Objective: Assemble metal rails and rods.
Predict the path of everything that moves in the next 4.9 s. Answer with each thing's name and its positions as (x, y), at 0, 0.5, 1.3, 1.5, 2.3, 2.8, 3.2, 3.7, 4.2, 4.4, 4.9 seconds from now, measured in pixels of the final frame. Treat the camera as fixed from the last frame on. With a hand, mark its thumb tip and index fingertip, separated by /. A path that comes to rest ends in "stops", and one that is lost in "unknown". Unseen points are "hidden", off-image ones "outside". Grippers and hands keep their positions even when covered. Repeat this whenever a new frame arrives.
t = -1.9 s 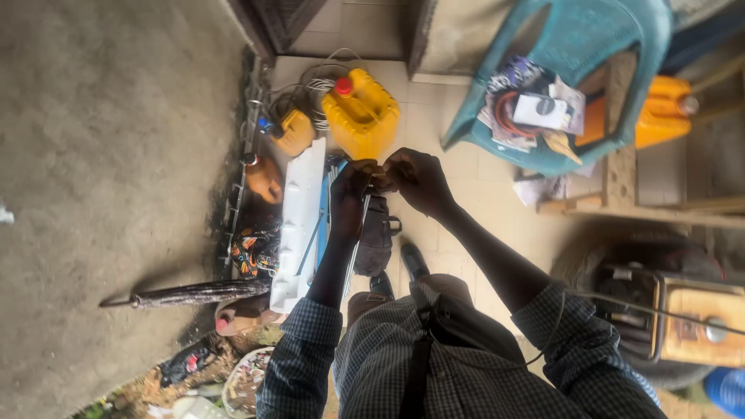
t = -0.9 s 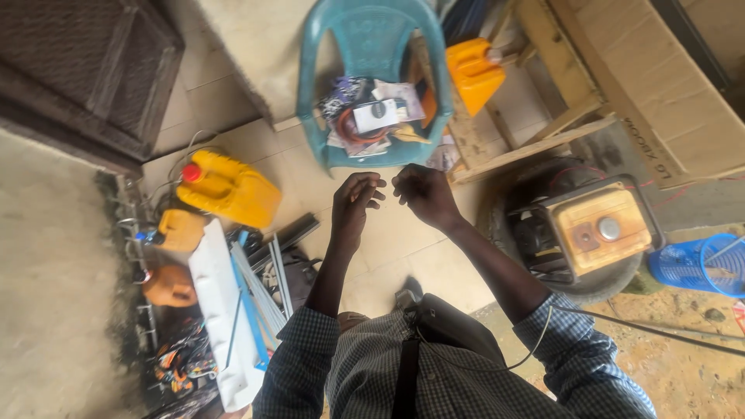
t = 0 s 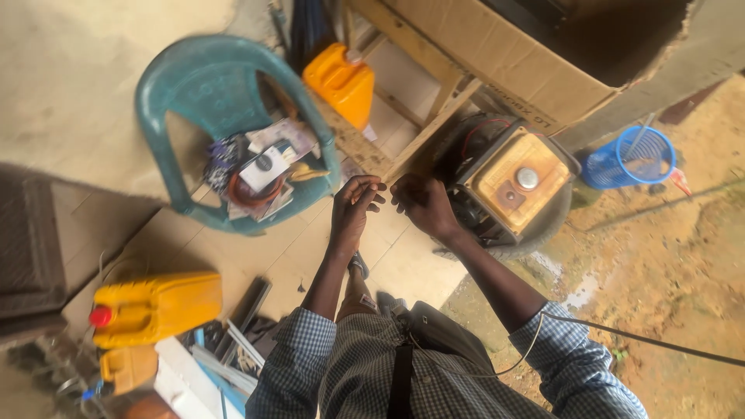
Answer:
left hand: (375, 186)/(379, 181) (415, 139)/(418, 135) outside/(439, 4) outside outside outside outside outside outside outside outside
right hand: (393, 191)/(394, 196) (437, 155)/(435, 158) (454, 16)/(452, 20) outside outside outside outside outside outside outside outside

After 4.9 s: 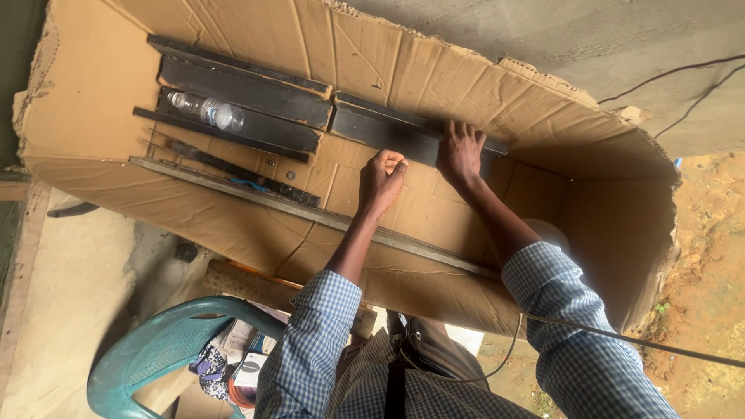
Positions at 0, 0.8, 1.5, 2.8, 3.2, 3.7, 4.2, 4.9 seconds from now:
black angled metal rail: (416, 136) (418, 147) (420, 160) (311, 212) (268, 279) (208, 364) outside outside
left hand: (404, 161)/(401, 161) (402, 167)/(399, 167) (398, 177)/(389, 178) (323, 286)/(329, 258) (274, 382)/(266, 332) outside outside outside
right hand: (443, 145)/(450, 123) (443, 157)/(447, 148) (455, 170)/(459, 163) (375, 274)/(371, 259) (319, 371)/(313, 354) outside outside outside

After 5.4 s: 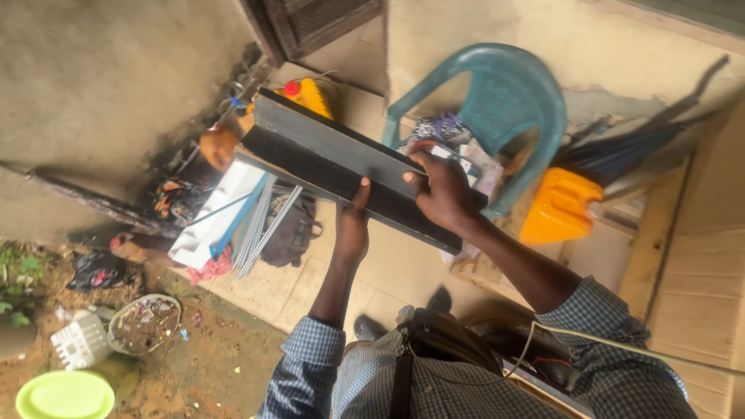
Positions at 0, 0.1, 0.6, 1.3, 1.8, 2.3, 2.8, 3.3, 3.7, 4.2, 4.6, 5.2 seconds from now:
black angled metal rail: (356, 170) (339, 172) (272, 198) (236, 243) (210, 271) (191, 282) (191, 271) (219, 244) (234, 235) (247, 234) (248, 236) (228, 242)
left hand: (363, 183)/(360, 168) (344, 185)/(344, 171) (269, 211)/(268, 200) (213, 264)/(226, 255) (194, 288)/(206, 281) (165, 295)/(171, 288) (164, 281)/(172, 275) (184, 268)/(194, 264) (184, 256)/(195, 251) (187, 250)/(200, 246) (186, 251)/(197, 247) (172, 255)/(183, 251)
right hand: (407, 173)/(408, 155) (386, 174)/(389, 158) (312, 188)/(310, 171) (261, 219)/(247, 206) (216, 233)/(204, 226) (178, 266)/(173, 254) (169, 253)/(161, 242) (201, 229)/(192, 224) (217, 223)/(210, 219) (229, 224)/(224, 220) (233, 222)/(228, 222) (215, 234)/(209, 232)

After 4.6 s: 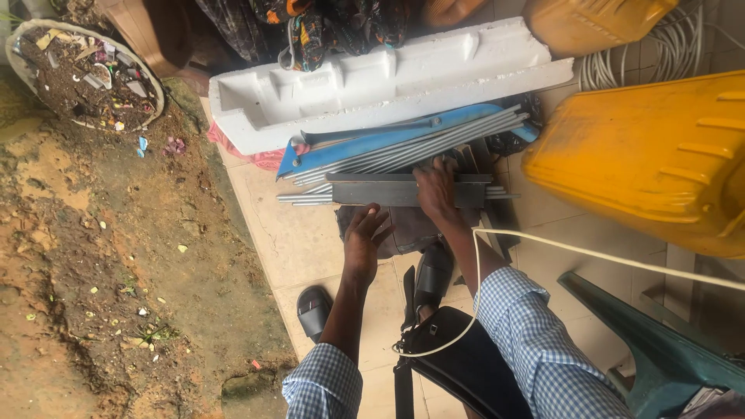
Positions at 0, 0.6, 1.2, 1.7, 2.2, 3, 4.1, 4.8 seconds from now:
black angled metal rail: (406, 190) (385, 187) (428, 211) stops
left hand: (370, 212)/(376, 204) (355, 214)/(360, 204) (372, 270)/(379, 248) outside/(471, 383) outside outside outside outside
right hand: (423, 181)/(416, 175) (403, 194)/(397, 185) (410, 270)/(405, 259) outside outside outside outside outside

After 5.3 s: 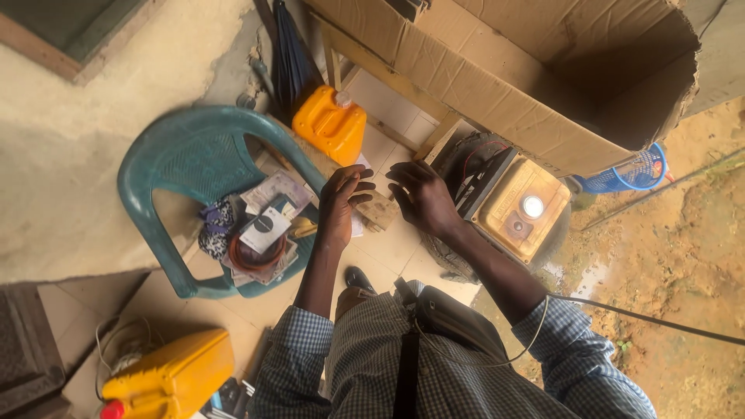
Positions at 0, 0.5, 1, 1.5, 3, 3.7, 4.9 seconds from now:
left hand: (356, 175)/(363, 168) (389, 120)/(396, 115) (420, 18)/(423, 16) outside outside outside outside
right hand: (394, 188)/(391, 176) (417, 138)/(415, 125) (447, 29)/(437, 9) outside (387, 0)/outside outside outside

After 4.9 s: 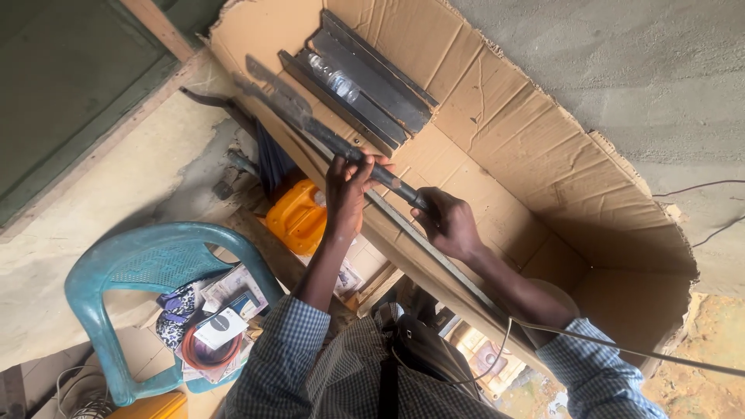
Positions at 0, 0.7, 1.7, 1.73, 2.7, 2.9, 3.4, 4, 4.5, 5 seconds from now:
black metal pipe with forked bracket: (361, 161) (311, 296) outside outside outside outside outside outside outside outside
left hand: (369, 157)/(367, 151) (316, 294)/(320, 269) outside outside outside outside outside outside outside outside
right hand: (413, 211)/(420, 195) (370, 324)/(376, 302) outside outside outside outside outside outside outside outside

